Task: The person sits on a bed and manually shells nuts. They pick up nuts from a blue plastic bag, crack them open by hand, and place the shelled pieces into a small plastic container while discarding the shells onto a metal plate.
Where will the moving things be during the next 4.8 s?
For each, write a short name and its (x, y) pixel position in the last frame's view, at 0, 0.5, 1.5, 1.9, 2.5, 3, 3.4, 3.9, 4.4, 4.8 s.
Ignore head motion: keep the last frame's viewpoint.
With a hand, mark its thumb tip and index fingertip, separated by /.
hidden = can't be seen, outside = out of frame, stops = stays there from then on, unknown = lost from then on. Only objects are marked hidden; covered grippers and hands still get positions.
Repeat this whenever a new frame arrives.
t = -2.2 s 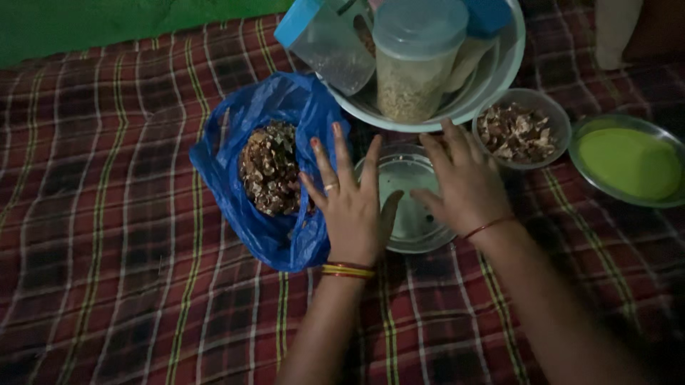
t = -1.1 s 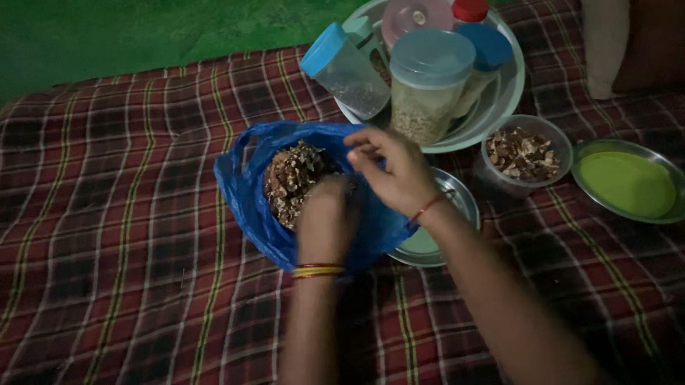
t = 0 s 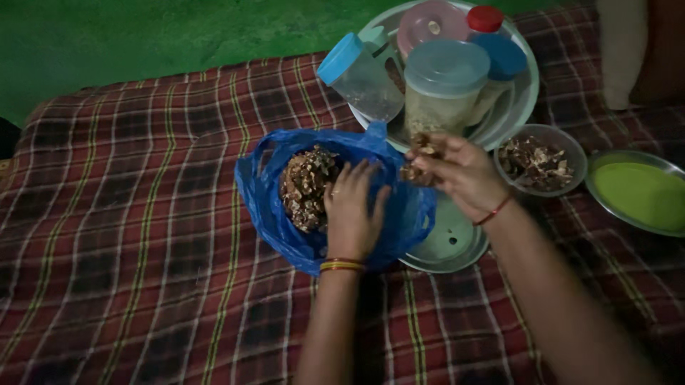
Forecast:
blue plastic bag of brown nuts: (324, 200) (294, 190) (307, 184) stops
small clump of brown and pale nut pieces: (421, 159) (475, 188) (445, 198) (439, 203) (434, 198) (423, 204) (423, 206) (424, 204) (416, 201) (413, 208)
left hand: (386, 190)/(372, 167) (335, 194)/(327, 166) (445, 213)/(436, 190) (449, 215)/(435, 193) (432, 208)/(426, 187) (431, 204)/(426, 186) (433, 199)/(432, 194) (430, 199)/(430, 193) (406, 187)/(415, 185) (401, 185)/(413, 182)
right hand: (424, 161)/(418, 140) (479, 189)/(466, 169) (463, 192)/(451, 178) (453, 196)/(448, 190) (452, 195)/(445, 185) (451, 198)/(445, 187) (449, 200)/(445, 194) (447, 198)/(444, 196) (463, 188)/(452, 191) (511, 266)/(481, 250)

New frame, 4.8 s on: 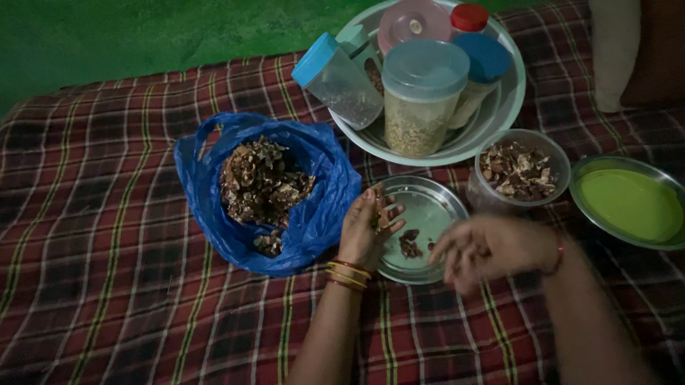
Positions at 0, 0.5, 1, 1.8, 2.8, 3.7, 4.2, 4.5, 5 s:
small clump of brown and pale nut pieces: (381, 217) (405, 222) (402, 222) (408, 217) (380, 218) (399, 221) (395, 218) (392, 216) (411, 219)
left hand: (369, 194)/(382, 190) (394, 205)/(407, 202) (392, 202)/(397, 209) (383, 195)/(393, 196) (369, 195)/(380, 199) (389, 200)/(400, 204) (364, 196)/(397, 191) (356, 195)/(400, 184) (360, 197)/(400, 178)
right hand: (469, 279)/(441, 263) (417, 204)/(416, 184) (397, 234)/(417, 217) (448, 190)/(436, 206) (449, 183)/(446, 200) (434, 182)/(418, 200) (429, 194)/(425, 178) (395, 226)/(391, 197) (407, 220)/(405, 204)

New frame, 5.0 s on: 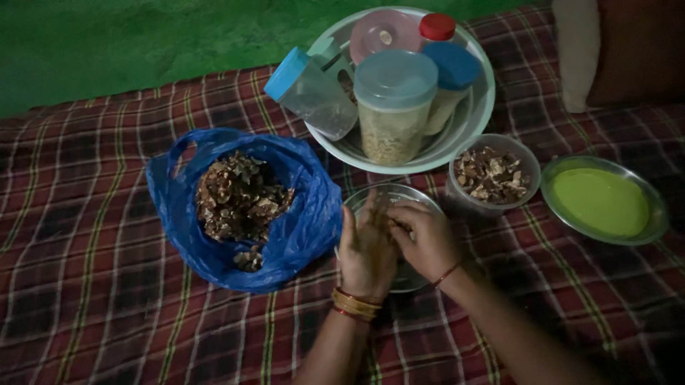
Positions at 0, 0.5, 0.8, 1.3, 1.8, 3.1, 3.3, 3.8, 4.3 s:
small clump of brown and pale nut pieces: (394, 226) (482, 162) hidden hidden hidden hidden hidden hidden hidden
small dark brown nut piece: (393, 253) (393, 253) (393, 253) (392, 236) (398, 214) (403, 222) (405, 221) (392, 216) (395, 217)
left hand: (341, 207)/(381, 186) (288, 204)/(314, 179) (304, 199)/(314, 181) (356, 207)/(359, 197) (390, 218)/(393, 209) (377, 210)/(393, 213) (389, 219)/(388, 207) (391, 221)/(380, 218) (337, 213)/(343, 215)
right hand: (390, 227)/(387, 211) (494, 163)/(485, 139) (491, 155)/(505, 150) (399, 240)/(394, 231) (408, 217)/(405, 193) (424, 209)/(417, 198) (419, 208)/(415, 201) (400, 219)/(398, 208) (406, 209)/(402, 200)

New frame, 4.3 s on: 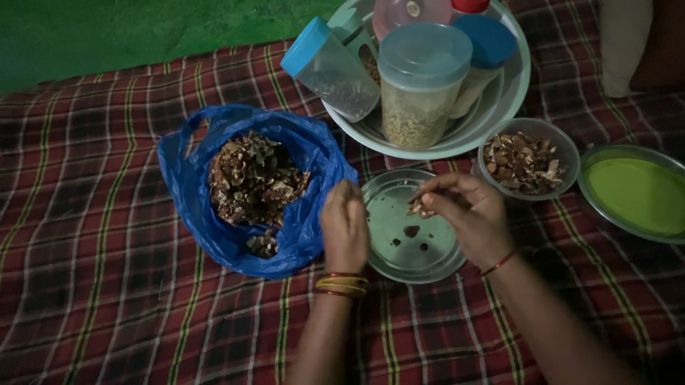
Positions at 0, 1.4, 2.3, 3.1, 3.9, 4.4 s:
small dark brown nut piece: (418, 204) (415, 197) (429, 215) (451, 235) (555, 137) hidden
left hand: (354, 198)/(360, 201) (402, 200)/(403, 187) (374, 189)/(376, 182) (381, 193)/(380, 185) (408, 200)/(398, 184) (442, 208)/(430, 183)
right hand: (427, 196)/(424, 187) (430, 193)/(422, 186) (424, 202)/(416, 200) (447, 237)/(447, 231) (559, 130)/(553, 123) (573, 118)/(567, 109)

